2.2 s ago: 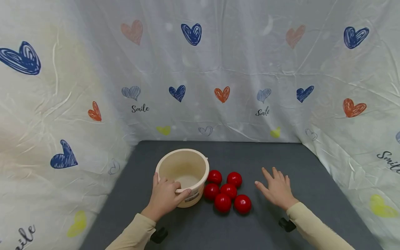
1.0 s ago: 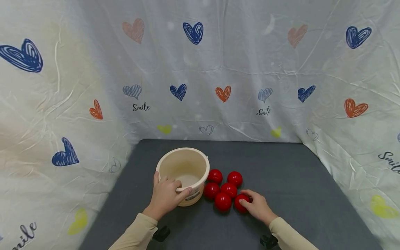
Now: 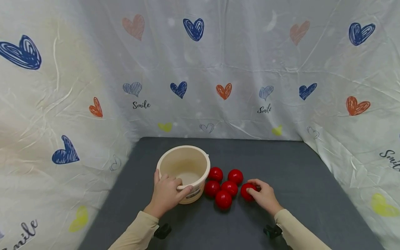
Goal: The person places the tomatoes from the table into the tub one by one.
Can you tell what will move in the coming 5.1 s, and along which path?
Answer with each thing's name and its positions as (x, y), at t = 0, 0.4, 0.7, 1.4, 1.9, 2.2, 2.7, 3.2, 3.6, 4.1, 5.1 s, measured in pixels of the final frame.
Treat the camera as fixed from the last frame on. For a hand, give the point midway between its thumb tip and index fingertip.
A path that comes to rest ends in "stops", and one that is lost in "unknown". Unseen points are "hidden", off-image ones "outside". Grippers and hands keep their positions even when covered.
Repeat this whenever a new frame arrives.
red tomato: (249, 192) (252, 170) (245, 153) (216, 150) (202, 155) (195, 159) (191, 163) (190, 164) (194, 180) stops
right hand: (234, 183) (238, 162) (231, 146) (203, 144) (189, 150) (182, 153) (178, 158) (177, 160) (180, 160) (181, 160) (219, 151)

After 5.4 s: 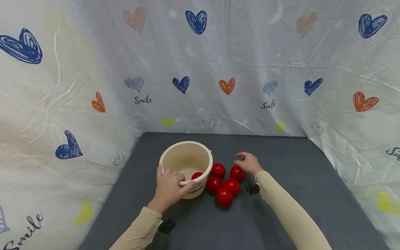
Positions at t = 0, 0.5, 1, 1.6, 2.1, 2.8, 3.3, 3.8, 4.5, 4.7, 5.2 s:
red tomato: (238, 174) (238, 173) (238, 173) (237, 166) (231, 151) (204, 150) (192, 159) (191, 165) (187, 171) stops
right hand: (223, 158) (222, 166) (222, 166) (222, 160) (216, 146) (191, 145) (179, 153) (176, 158) (177, 161) stops

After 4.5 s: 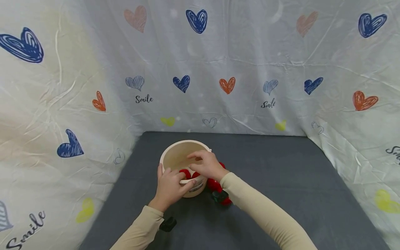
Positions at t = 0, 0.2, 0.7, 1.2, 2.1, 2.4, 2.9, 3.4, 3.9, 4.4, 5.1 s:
red tomato: (232, 185) (232, 185) (232, 185) (232, 185) (232, 185) (232, 185) (232, 185) (232, 185) (232, 185) (233, 183) (232, 150)
right hand: (177, 160) (178, 160) (180, 158) (203, 147) (223, 172) (221, 178) (219, 178) (217, 178) (216, 177) (218, 174) (218, 143)

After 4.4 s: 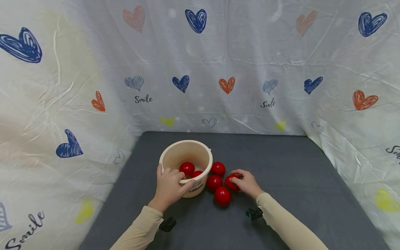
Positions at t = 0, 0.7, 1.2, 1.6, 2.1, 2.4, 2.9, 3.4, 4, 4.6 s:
red tomato: (233, 183) (232, 150) (205, 147) (191, 156) (189, 163) (190, 174) hidden hidden hidden hidden
right hand: (218, 174) (217, 143) (190, 140) (176, 149) (174, 156) (174, 158) (174, 159) (191, 148) (226, 149) (232, 167)

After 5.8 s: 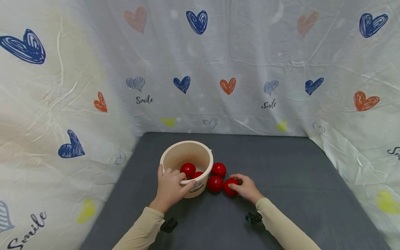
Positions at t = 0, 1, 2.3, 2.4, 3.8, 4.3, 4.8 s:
red tomato: (232, 187) (238, 177) (198, 158) (194, 160) (192, 176) stops
right hand: (217, 180) (224, 169) (184, 152) (181, 153) (178, 158) (190, 150) (207, 143)

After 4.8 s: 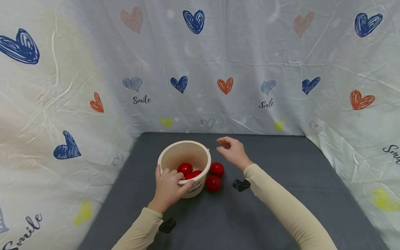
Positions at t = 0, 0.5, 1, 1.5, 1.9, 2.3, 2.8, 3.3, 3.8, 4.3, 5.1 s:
red tomato: (217, 169) (217, 169) (217, 169) (216, 169) (217, 169) (216, 168) (216, 169) (217, 168) (219, 166) (223, 150) (192, 151)
right hand: (205, 143) (209, 150) (206, 158) (202, 164) (203, 164) (203, 164) (203, 164) (204, 164) (208, 161) (211, 146) (182, 148)

